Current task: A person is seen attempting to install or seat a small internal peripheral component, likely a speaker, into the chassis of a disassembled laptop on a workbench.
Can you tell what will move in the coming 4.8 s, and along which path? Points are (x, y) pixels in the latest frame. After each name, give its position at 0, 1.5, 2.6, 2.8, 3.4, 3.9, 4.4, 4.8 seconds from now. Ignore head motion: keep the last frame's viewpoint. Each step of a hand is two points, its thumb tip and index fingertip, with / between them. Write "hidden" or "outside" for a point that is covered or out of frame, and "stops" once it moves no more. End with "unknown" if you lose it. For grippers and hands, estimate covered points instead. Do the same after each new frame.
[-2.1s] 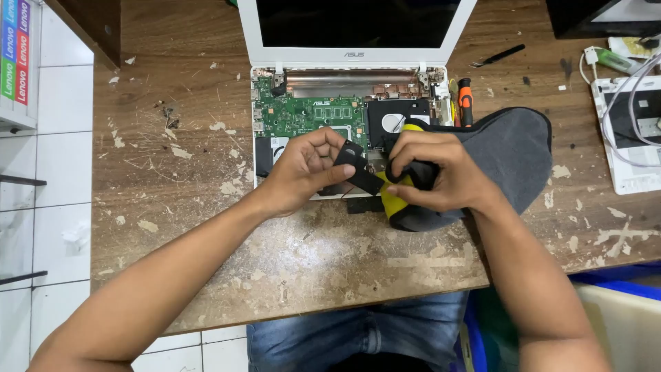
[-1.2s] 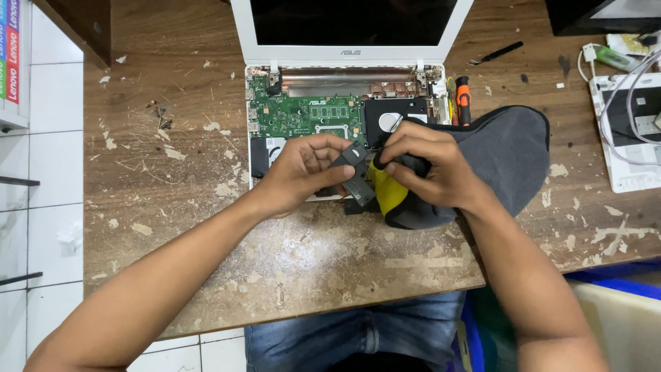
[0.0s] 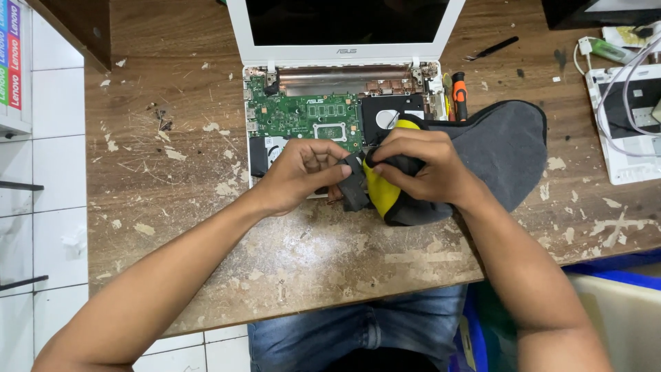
small black laptop speaker: (351, 182) (346, 177) (348, 167) (350, 166) (351, 170) (352, 174) (354, 172) (350, 168)
left hand: (346, 172)/(357, 167) (347, 162)/(349, 145) (346, 157)/(357, 136) (348, 166)/(356, 138) (355, 175)/(360, 150) (354, 180)/(364, 159) (355, 174)/(368, 148) (350, 171)/(361, 145)
right hand: (372, 162)/(369, 162) (365, 181)/(360, 160) (368, 160)/(372, 149) (369, 161)/(369, 151) (373, 159)/(368, 163) (376, 155)/(368, 162) (385, 143)/(373, 148) (386, 148)/(375, 138)

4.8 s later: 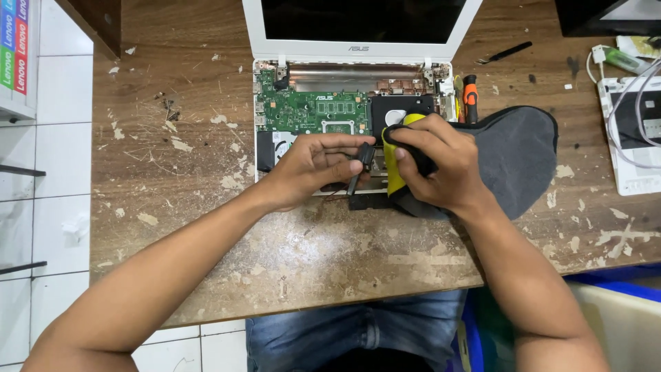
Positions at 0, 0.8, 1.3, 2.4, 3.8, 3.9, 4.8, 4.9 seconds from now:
small black laptop speaker: (360, 165) (361, 173) (375, 167) (364, 149) (362, 172) (361, 171) (369, 168) (369, 168)
left hand: (361, 168)/(373, 143) (363, 174)/(369, 144) (361, 167)/(369, 155) (351, 146)/(358, 144) (361, 177)/(370, 164) (362, 178)/(372, 160) (362, 181)/(372, 165) (364, 179)/(372, 156)
right hand: (398, 146)/(388, 136) (381, 157)/(371, 152) (388, 152)/(377, 146) (391, 161)/(387, 158) (384, 158)/(378, 151) (386, 158)/(378, 154) (387, 146)/(381, 139) (388, 150)/(381, 144)

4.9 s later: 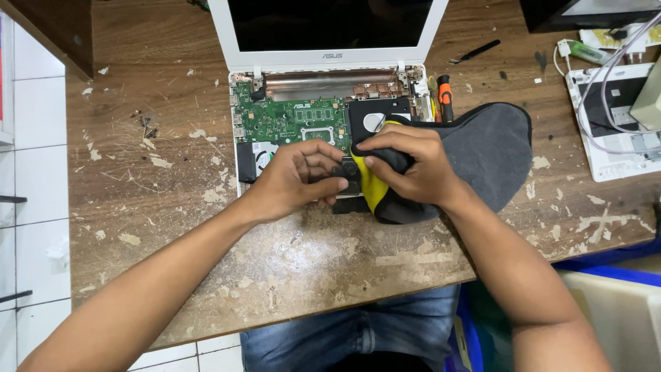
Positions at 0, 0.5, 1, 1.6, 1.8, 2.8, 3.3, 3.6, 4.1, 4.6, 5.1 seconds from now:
small black laptop speaker: (348, 174) (333, 173) (330, 168) (336, 173) (335, 173) (334, 168) (337, 171) (337, 166) (335, 161) (338, 164) (336, 166)
left hand: (344, 185)/(350, 161) (349, 185)/(343, 164) (340, 185)/(343, 166) (341, 179)/(346, 164) (339, 178)/(346, 167) (340, 179)/(345, 161) (345, 195)/(344, 160) (346, 192)/(344, 146) (342, 176)/(340, 135) (342, 179)/(339, 140) (344, 183)/(340, 145)
right hand: (365, 155)/(357, 149) (365, 165)/(360, 155) (357, 169)/(350, 169) (357, 161)/(349, 163) (355, 167)/(349, 168) (371, 168)/(357, 157) (361, 175)/(345, 155) (357, 191)/(345, 156) (350, 187)/(344, 159) (354, 191)/(348, 163) (355, 194)/(351, 167)

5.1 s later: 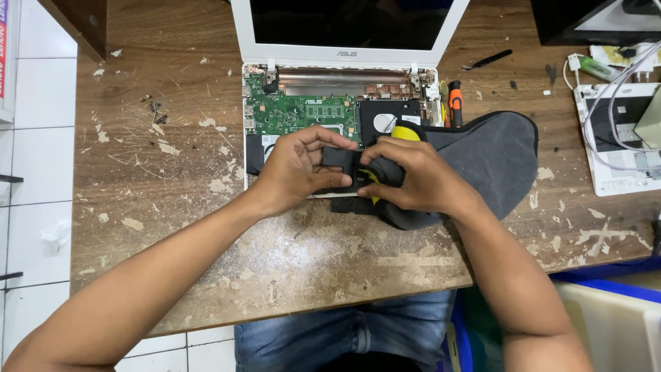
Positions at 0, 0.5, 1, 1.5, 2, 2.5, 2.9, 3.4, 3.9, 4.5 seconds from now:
left hand: (352, 181)/(351, 142) (353, 184)/(353, 146) (348, 175)/(351, 138) (335, 151)/(345, 135) (326, 152)/(350, 141) (329, 163)/(355, 146) (336, 153)/(353, 138) stops
right hand: (362, 192)/(360, 165) (359, 192)/(352, 166) (363, 184)/(369, 163) (363, 183)/(370, 159) (364, 174)/(368, 153) (368, 178)/(366, 156) (364, 176)/(362, 149) (355, 181)/(354, 156) stops

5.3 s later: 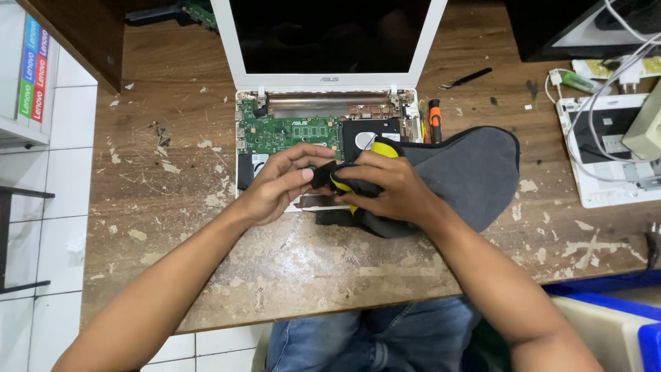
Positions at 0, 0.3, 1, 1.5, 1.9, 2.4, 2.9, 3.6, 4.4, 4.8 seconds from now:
small black laptop speaker: (324, 176) (324, 174) (318, 168) (315, 164) (314, 159) (314, 163) (311, 164) stops
gray and yellow cloth: (440, 181) (441, 177) (430, 177) (428, 172) stops
left hand: (310, 169)/(333, 152) (309, 169)/(332, 153) (306, 157)/(326, 149) (304, 154)/(323, 142) (297, 147)/(324, 139) (299, 159)/(324, 140) (301, 170)/(327, 141) (294, 162)/(317, 136) (301, 160)/(318, 137) (306, 159)/(325, 135)
right hand: (338, 197)/(334, 176) (340, 193)/(333, 175) (334, 192)/(323, 170) (327, 183)/(322, 162) (325, 178)/(328, 157) (326, 179)/(327, 156) (324, 183)/(326, 164) (324, 177)/(327, 157) (324, 181)/(332, 156) (326, 179)/(322, 163)

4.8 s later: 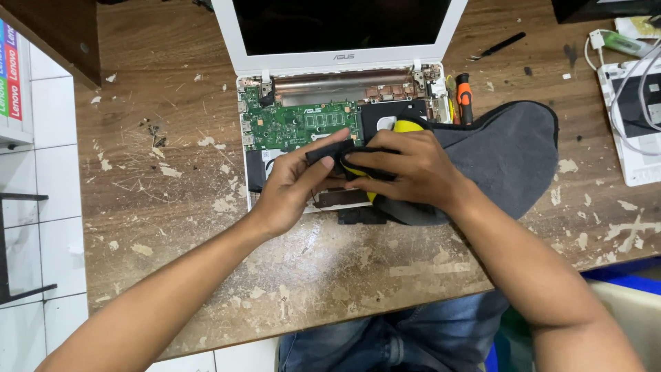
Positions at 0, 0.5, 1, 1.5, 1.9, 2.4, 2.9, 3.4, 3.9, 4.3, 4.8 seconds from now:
left hand: (330, 157)/(349, 126) (336, 164)/(348, 127) (339, 170)/(348, 125) (343, 176)/(349, 125) (307, 149)/(350, 128) (318, 144)/(348, 141) (319, 148)/(350, 150) stops
right hand: (351, 176)/(348, 159) (347, 176)/(360, 151) (349, 174)/(350, 158) (348, 173)/(358, 151) (350, 180)/(356, 155) (355, 175)/(351, 171) (349, 191)/(351, 173) (349, 186)/(353, 168) (348, 184)/(350, 165) (349, 181)/(348, 173) (347, 183)/(347, 163)

